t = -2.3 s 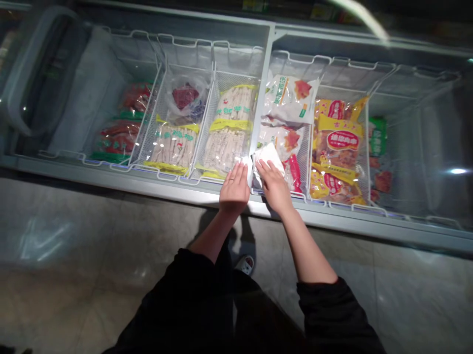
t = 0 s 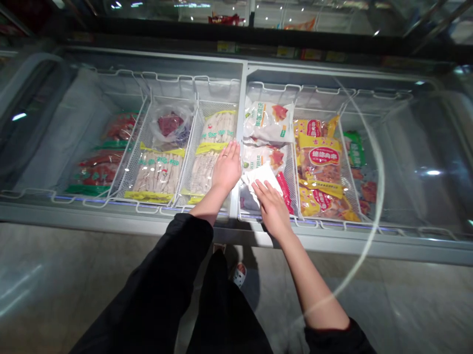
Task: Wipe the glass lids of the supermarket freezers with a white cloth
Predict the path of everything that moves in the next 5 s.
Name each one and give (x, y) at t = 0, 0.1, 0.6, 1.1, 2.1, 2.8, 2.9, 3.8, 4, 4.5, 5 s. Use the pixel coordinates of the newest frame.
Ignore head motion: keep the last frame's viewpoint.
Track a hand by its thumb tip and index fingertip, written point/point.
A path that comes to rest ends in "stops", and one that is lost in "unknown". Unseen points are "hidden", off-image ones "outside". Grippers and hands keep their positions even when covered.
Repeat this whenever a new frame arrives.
white cloth: (262, 183) (265, 177) (266, 172) (258, 165) (254, 143) (254, 143) (257, 143) (255, 127) (255, 138) (253, 132) (254, 123)
left hand: (237, 160)/(240, 143) (237, 159)/(240, 144) (236, 159)/(242, 144) (236, 158)/(241, 144) (235, 158)/(241, 145) (236, 159)/(241, 144) (236, 160)/(241, 144) (236, 160)/(241, 144) (235, 159)/(242, 144) (236, 129)/(243, 114) (239, 127)/(245, 115)
right hand: (265, 204)/(250, 184) (267, 195)/(255, 175) (270, 192)/(255, 173) (263, 186)/(245, 169) (252, 162)/(239, 147) (252, 160)/(242, 148) (259, 160)/(248, 148) (250, 143)/(244, 128) (252, 154)/(242, 142) (250, 151)/(241, 138) (250, 139)/(242, 127)

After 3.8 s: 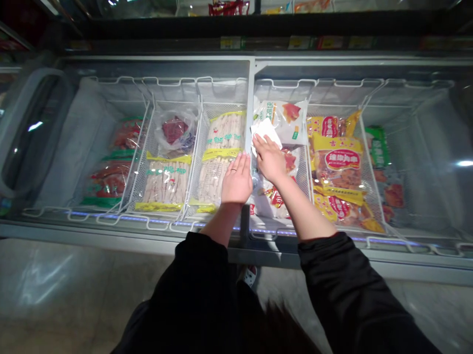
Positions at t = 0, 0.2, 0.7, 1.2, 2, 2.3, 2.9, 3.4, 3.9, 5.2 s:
white cloth: (265, 136) (266, 149) (263, 142) (264, 131) (272, 132) (265, 119) (264, 113) (266, 112) (275, 109) (263, 115)
left hand: (246, 174)/(251, 156) (245, 173)/(251, 156) (244, 140)/(251, 123) (247, 137)/(254, 123) stops
right hand: (261, 154)/(253, 137) (263, 167)/(252, 153) (261, 163)/(251, 148) (260, 150)/(251, 136) (274, 151)/(260, 138) (260, 138)/(251, 124) (262, 134)/(251, 118) (265, 131)/(255, 116) (275, 127)/(264, 113) (255, 122)/(253, 110)

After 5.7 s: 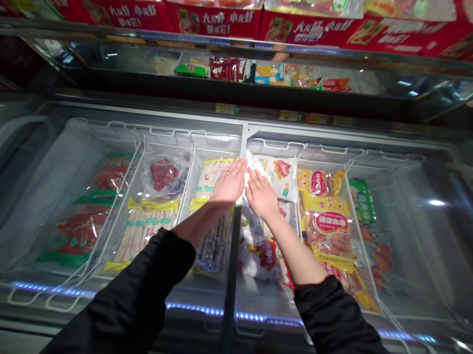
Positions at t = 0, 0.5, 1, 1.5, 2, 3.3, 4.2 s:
white cloth: (256, 179) (258, 177) (262, 171) (267, 174) (272, 163) (259, 167) (262, 148)
right hand: (247, 187)/(245, 172) (250, 185)/(250, 169) (253, 182)/(256, 166) (257, 180)/(260, 165) (262, 167)/(262, 154) (250, 171)/(250, 159) (256, 154)/(256, 143)

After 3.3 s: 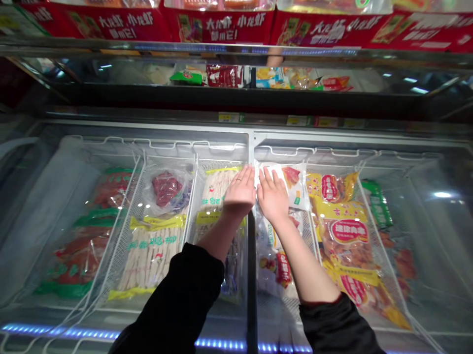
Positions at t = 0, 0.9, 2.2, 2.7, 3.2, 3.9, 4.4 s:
white cloth: (271, 178) (272, 158) (268, 156) (272, 145) (269, 141) (268, 141) (269, 146)
left hand: (252, 185)/(256, 169) (250, 184)/(255, 169) (250, 159)/(250, 144) stops
right hand: (261, 184)/(259, 170) (265, 164)/(264, 151) (262, 161)/(261, 150) (267, 150)/(267, 139) (261, 146)/(262, 135) (259, 151)/(257, 140) (262, 153)/(261, 141)

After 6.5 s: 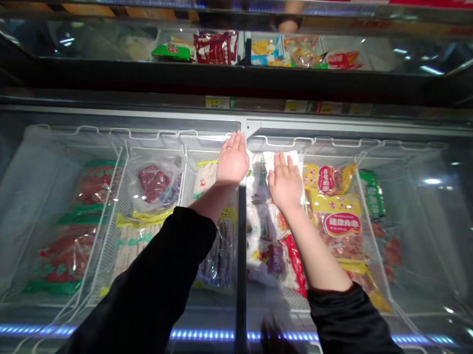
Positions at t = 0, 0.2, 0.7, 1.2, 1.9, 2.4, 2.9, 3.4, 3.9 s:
white cloth: (282, 165) (285, 156) (283, 162) (280, 164) (290, 179) (288, 187) (282, 187) (277, 221) (267, 212)
left hand: (241, 153)/(244, 135) (242, 153)/(243, 135) (245, 180)/(247, 158) (244, 179)/(247, 158) (245, 181)/(249, 156) (244, 179)/(249, 157) (244, 179)/(248, 158) (252, 184)/(258, 164) (288, 227)/(283, 205)
right hand: (274, 171)/(278, 154) (279, 164)/(278, 147) (279, 172)/(275, 154) (276, 174)/(270, 157) (283, 188)/(280, 168) (281, 196)/(276, 177) (274, 199)/(271, 179) (276, 223)/(278, 196) (307, 240)/(307, 215)

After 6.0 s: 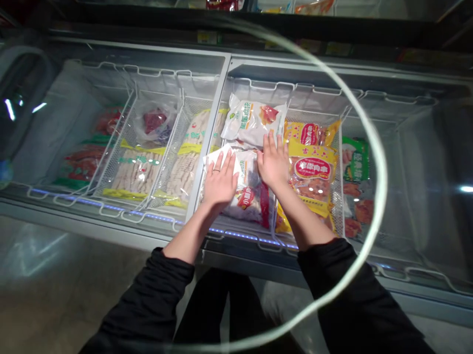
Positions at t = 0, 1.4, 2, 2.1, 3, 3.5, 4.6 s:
white cloth: (222, 163) (234, 208) (241, 220) (233, 210) (250, 226) (235, 228) (262, 218)
left hand: (237, 175)/(236, 155) (246, 224)/(251, 203) (251, 238)/(261, 222) (247, 227)/(255, 208) (262, 245)/(270, 225) (249, 243)/(254, 221) (276, 232)/(281, 211)
right hand: (260, 153)/(265, 132) (266, 219)/(266, 198) (268, 227)/(268, 205) (271, 228)/(270, 205) (288, 211)/(286, 188) (293, 242)/(289, 217) (300, 207)/(297, 186)

